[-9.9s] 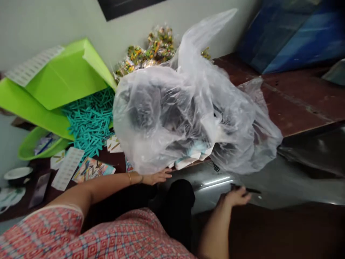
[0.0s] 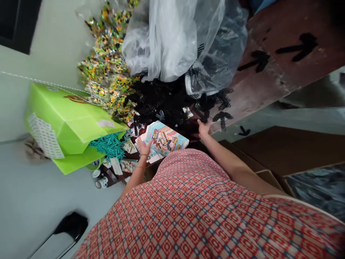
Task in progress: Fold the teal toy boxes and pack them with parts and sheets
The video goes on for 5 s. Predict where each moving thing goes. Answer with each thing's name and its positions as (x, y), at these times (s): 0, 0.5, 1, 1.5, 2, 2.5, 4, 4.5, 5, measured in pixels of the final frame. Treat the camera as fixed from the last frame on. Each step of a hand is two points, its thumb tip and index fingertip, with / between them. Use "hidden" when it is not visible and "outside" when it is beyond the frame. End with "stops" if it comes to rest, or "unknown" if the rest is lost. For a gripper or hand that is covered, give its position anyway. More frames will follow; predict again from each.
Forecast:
black toy pickaxe piece: (300, 47) (300, 47) (300, 47) (300, 47) (309, 33) hidden hidden hidden hidden
black toy pickaxe piece: (244, 132) (244, 132) (244, 132) (244, 132) (246, 127) (243, 125) hidden hidden hidden
thick stack of flat teal toy boxes: (161, 142) (161, 139) (163, 141) (167, 139) stops
left hand: (151, 140)/(140, 135) (153, 144)/(143, 137) (162, 138)/(155, 128) (231, 116)/(233, 109) (301, 50)/(302, 27) unknown
right hand: (197, 118)/(205, 118) (167, 107)/(165, 99) (227, 119)/(226, 114) (264, 115)/(259, 114) (254, 121)/(254, 122) (257, 118)/(255, 118) (223, 113)/(226, 108) (218, 111)/(230, 101) (191, 114)/(196, 103)

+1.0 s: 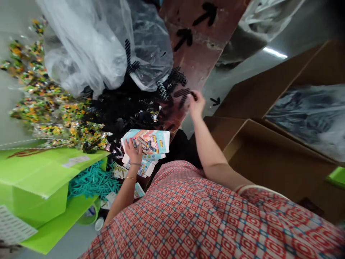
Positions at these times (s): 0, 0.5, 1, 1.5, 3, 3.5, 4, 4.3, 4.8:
black toy pickaxe piece: (206, 14) (206, 14) (207, 5) hidden hidden hidden hidden hidden hidden
left hand: (140, 144)/(129, 138) (187, 90)/(186, 83) (209, 18)/(199, 3) unknown
right hand: (185, 93)/(184, 91) (217, 78)/(213, 80) (218, 90)/(219, 91) (218, 87)/(218, 88) (185, 93)/(184, 88) (180, 94)/(184, 81) (155, 106)/(155, 95) (144, 94)/(143, 88) unknown

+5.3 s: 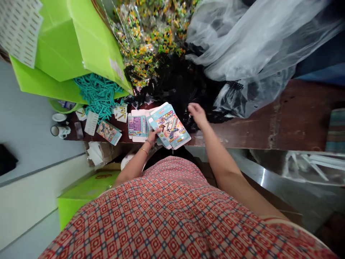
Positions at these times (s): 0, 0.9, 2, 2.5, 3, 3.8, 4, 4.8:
thick stack of flat teal toy boxes: (168, 127) (161, 125) (162, 126) (157, 126) (172, 155) (229, 127) (228, 129) (228, 129)
left hand: (162, 129)/(160, 127) (155, 131)/(151, 127) (153, 124)/(151, 125) (150, 124)/(153, 127) unknown

